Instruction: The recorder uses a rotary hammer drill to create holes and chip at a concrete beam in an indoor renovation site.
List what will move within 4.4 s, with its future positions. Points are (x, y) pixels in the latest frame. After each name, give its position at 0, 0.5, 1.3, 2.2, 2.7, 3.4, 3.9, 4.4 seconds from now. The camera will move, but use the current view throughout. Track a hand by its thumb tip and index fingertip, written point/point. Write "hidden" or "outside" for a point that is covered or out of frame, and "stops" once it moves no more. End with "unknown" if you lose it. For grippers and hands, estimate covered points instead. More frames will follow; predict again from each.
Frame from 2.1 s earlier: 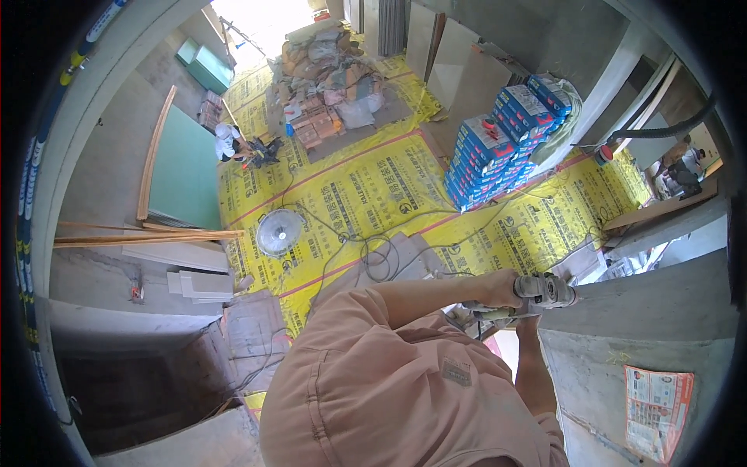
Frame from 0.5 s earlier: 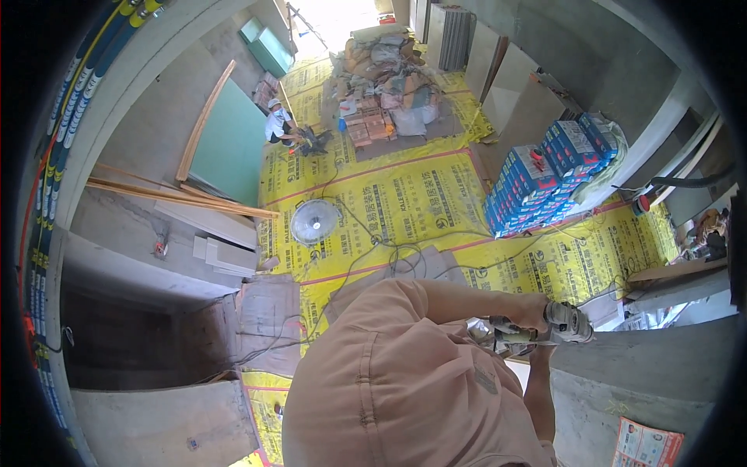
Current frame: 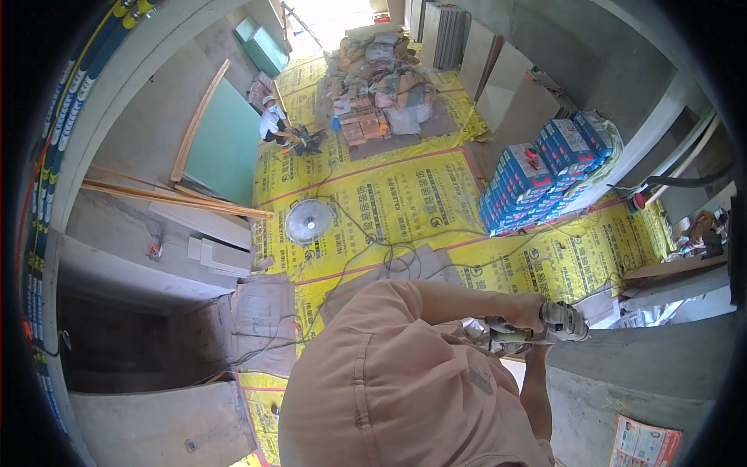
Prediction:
green and grey rotary hammer drill: (551, 325) (550, 324) (551, 325) (537, 318) (536, 309) (543, 310) (694, 215) (719, 201)
left hand: (537, 330)/(536, 326) (534, 329)/(542, 320) (534, 332)/(539, 326) (526, 326)/(521, 324) (530, 319)/(523, 319) (532, 322)/(528, 320) (692, 277)/(691, 274) unknown
right hand: (540, 321)/(544, 316) (545, 321)/(547, 315) (543, 324)/(544, 319) (526, 321)/(533, 314) (527, 314)/(534, 308) (545, 313)/(550, 309) (699, 209)/(695, 209) (720, 194)/(713, 195)

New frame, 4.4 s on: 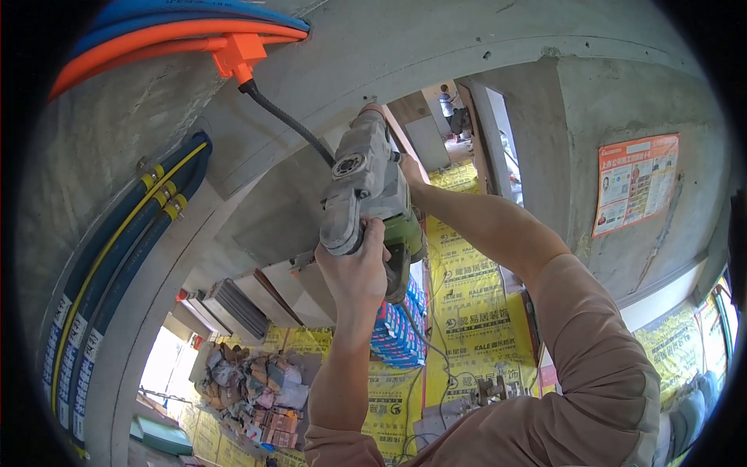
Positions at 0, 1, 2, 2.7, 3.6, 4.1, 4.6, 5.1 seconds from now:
green and grey rotary hammer drill: (370, 193) (349, 187) (361, 183) (365, 180) (365, 192) (367, 185) (353, 178) (355, 176)
left hand: (376, 218)/(375, 220) (353, 170)/(347, 176) (367, 164)/(364, 163) (362, 154)/(358, 160) (367, 172)/(364, 167) (355, 151)/(354, 157) (303, 172)/(320, 186) (305, 157)/(320, 176)
right hand: (381, 164)/(385, 170) (361, 171)/(370, 168) (368, 170)/(376, 163) (373, 168)/(381, 160) (379, 168)/(384, 161) (382, 165)/(384, 155) (374, 164)/(381, 165) (375, 160)/(374, 162)

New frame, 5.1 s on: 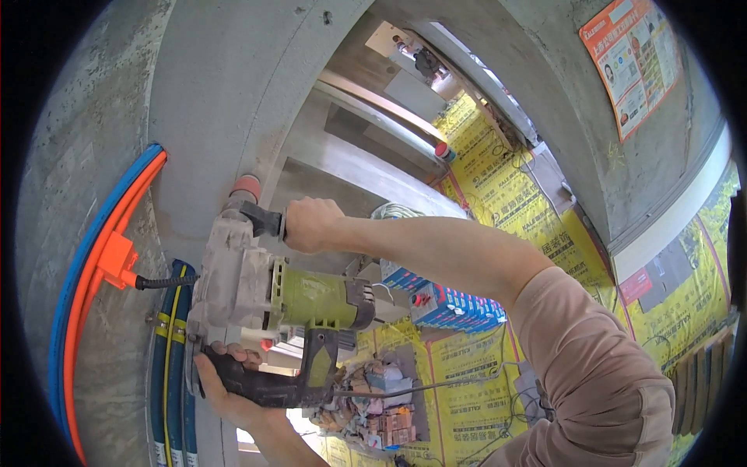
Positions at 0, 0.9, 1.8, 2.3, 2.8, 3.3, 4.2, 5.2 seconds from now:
green and grey rotary hammer drill: (268, 295) (260, 286) (254, 288) (260, 292) (261, 291) (260, 284) (250, 290) (242, 287)
left hand: (196, 355)/(221, 352) (179, 344)/(197, 349) (184, 342)/(204, 341) (192, 354)/(210, 354) (192, 348)/(209, 345) (185, 348)/(202, 349) (170, 346)/(187, 350) (159, 342)/(175, 346)
right hand: (297, 236)/(303, 232) (292, 225)/(291, 219) (293, 241)/(293, 237) (296, 237)/(295, 233) (295, 238)/(296, 234) (296, 228)/(295, 224) (291, 222)/(282, 216) (290, 221)/(282, 216)

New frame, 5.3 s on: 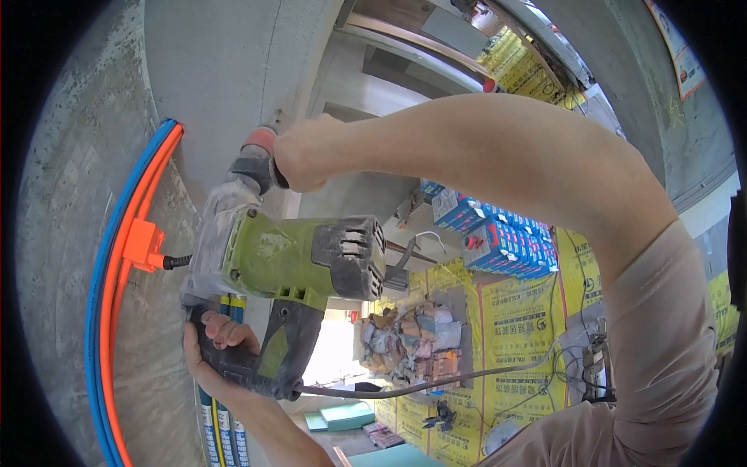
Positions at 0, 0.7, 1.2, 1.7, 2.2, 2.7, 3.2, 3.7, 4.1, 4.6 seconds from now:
green and grey rotary hammer drill: (268, 255) (275, 262) (271, 253) (271, 254) (270, 263) (277, 262) (293, 256) (293, 252) (293, 246) (281, 250)
left hand: (186, 322)/(203, 323) (200, 328)/(219, 325) (196, 321)/(212, 316) (195, 320)/(214, 318) (204, 327)/(220, 320) (220, 329)/(228, 322) (222, 320)/(240, 314) (215, 313)/(231, 309) (215, 307)/(231, 307) (201, 317)/(219, 313)
right hand: (320, 173)/(313, 167) (319, 191)/(322, 187) (319, 179)/(318, 175) (317, 184)/(320, 177) (309, 204)/(318, 201) (299, 204)/(310, 201) (320, 186)/(332, 178) (327, 177)/(341, 158) (326, 174)/(342, 157) (326, 178)/(335, 171)

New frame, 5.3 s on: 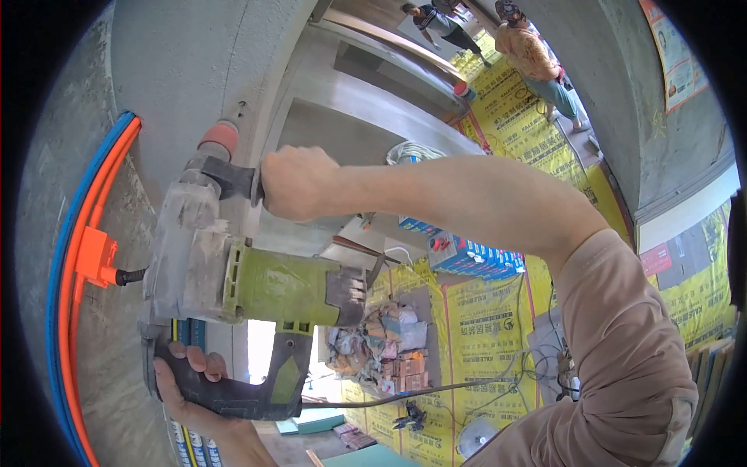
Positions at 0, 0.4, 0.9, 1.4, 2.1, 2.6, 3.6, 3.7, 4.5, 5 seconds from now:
green and grey rotary hammer drill: (236, 280) (240, 273) (238, 269) (236, 269) (233, 263) (237, 269) (256, 294) (258, 295) (250, 276) (245, 265)
left hand: (155, 360)/(178, 355) (152, 348)/(168, 340) (152, 350)/(172, 345) (149, 351)/(169, 348) (151, 343)/(167, 342) (161, 348)/(177, 344) (185, 390)/(192, 380) (180, 391)/(190, 380) (175, 358)/(183, 351) (171, 337)/(182, 338)
right hand: (282, 199)/(291, 193) (284, 185)/(288, 182) (286, 187)/(287, 183) (284, 180)/(284, 175) (285, 173)/(285, 168) (289, 175)/(292, 166) (301, 201)/(313, 185) (303, 206)/(314, 190) (289, 193)/(303, 175) (290, 184)/(302, 173)

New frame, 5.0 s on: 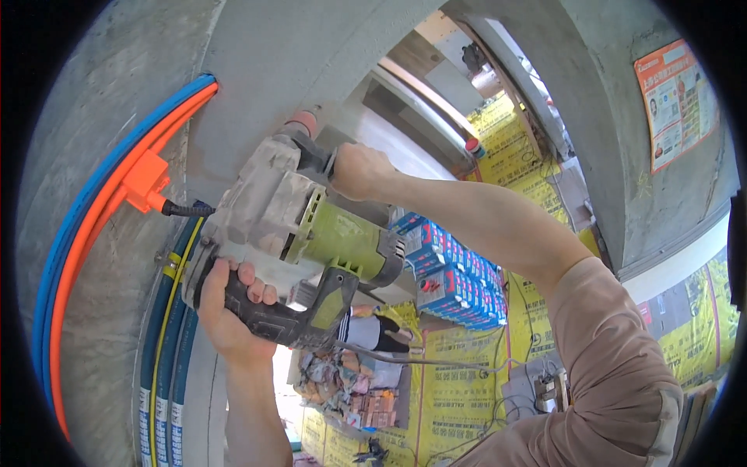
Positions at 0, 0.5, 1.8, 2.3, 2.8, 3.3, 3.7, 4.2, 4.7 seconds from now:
green and grey rotary hammer drill: (298, 226) (290, 223) (301, 233) (287, 258) (285, 225) (379, 243) (523, 340) (547, 361) (544, 360)
left hand: (219, 260)/(228, 266) (200, 259)/(216, 267) (211, 280)/(226, 284) (204, 325)/(218, 319) (181, 273)/(201, 280) (283, 358)/(277, 320) (525, 369)/(523, 359) (540, 385)/(541, 370) (530, 392)/(535, 373)
right hand: (342, 178)/(350, 174) (342, 176)/(345, 173) (353, 182)/(357, 175) (334, 193)/(345, 182) (338, 162)/(346, 153) (413, 177)/(408, 173) (506, 328)/(501, 318) (539, 346)/(537, 336) (545, 355)/(544, 347)

